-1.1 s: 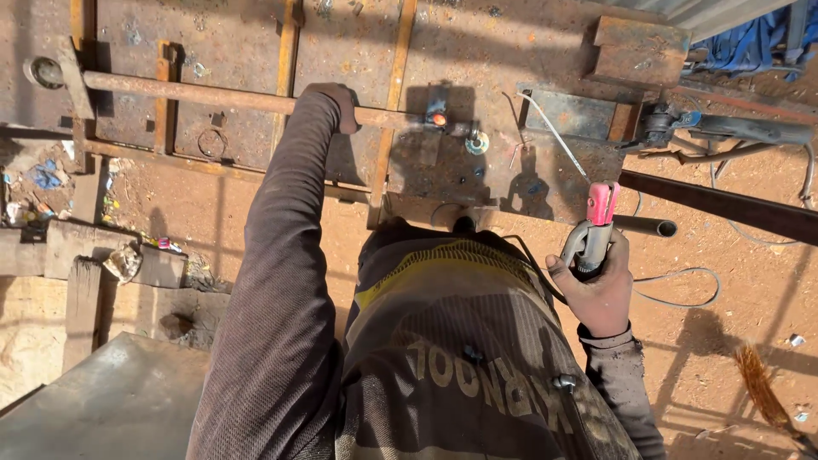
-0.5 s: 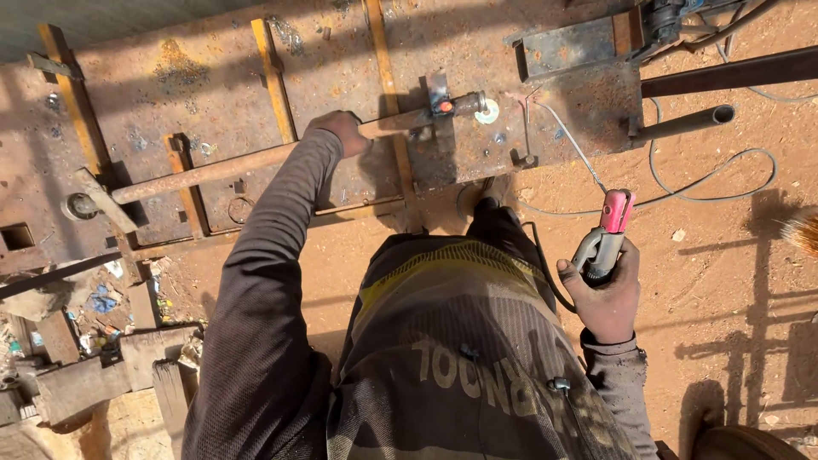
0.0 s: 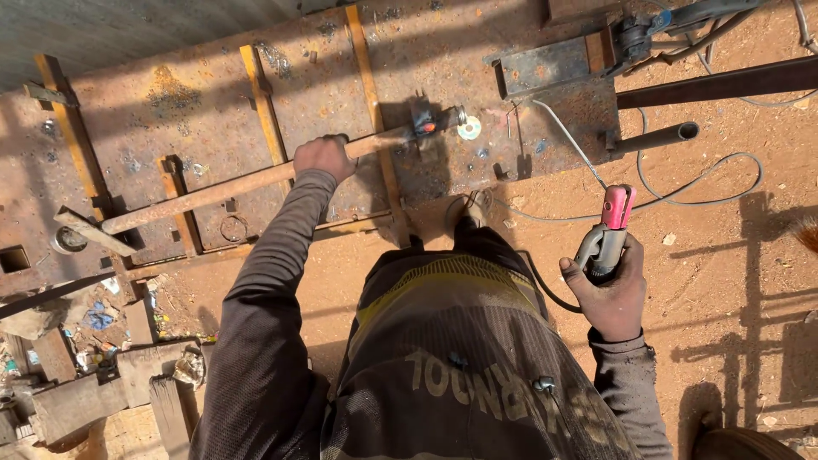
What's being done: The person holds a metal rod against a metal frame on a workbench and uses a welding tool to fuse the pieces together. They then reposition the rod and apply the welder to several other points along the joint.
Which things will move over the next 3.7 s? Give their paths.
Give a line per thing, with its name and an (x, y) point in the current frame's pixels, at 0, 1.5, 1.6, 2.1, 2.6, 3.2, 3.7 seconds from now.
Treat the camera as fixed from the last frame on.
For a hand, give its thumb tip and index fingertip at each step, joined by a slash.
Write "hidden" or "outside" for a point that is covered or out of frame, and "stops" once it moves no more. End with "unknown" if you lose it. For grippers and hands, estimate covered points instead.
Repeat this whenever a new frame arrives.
long rusty metal rod with end brackets: (266, 178) (280, 224) (286, 225) (289, 218) (281, 219) (289, 218) (292, 211)
red and black welding electrode holder: (612, 230) (576, 273) (579, 276) (563, 312) (451, 366) (375, 379) (390, 372)
left hand: (349, 162)/(342, 147) (363, 199)/(351, 177) (357, 201)/(353, 180) (358, 209)/(351, 186) (324, 219)/(322, 198) (213, 252)/(191, 257) (188, 221)/(201, 222)
right hand: (565, 261)/(605, 236) (530, 296)/(570, 277) (532, 301)/(570, 282) (519, 336)/(557, 319) (406, 367)/(440, 366) (331, 381)/(380, 377) (342, 376)/(393, 370)

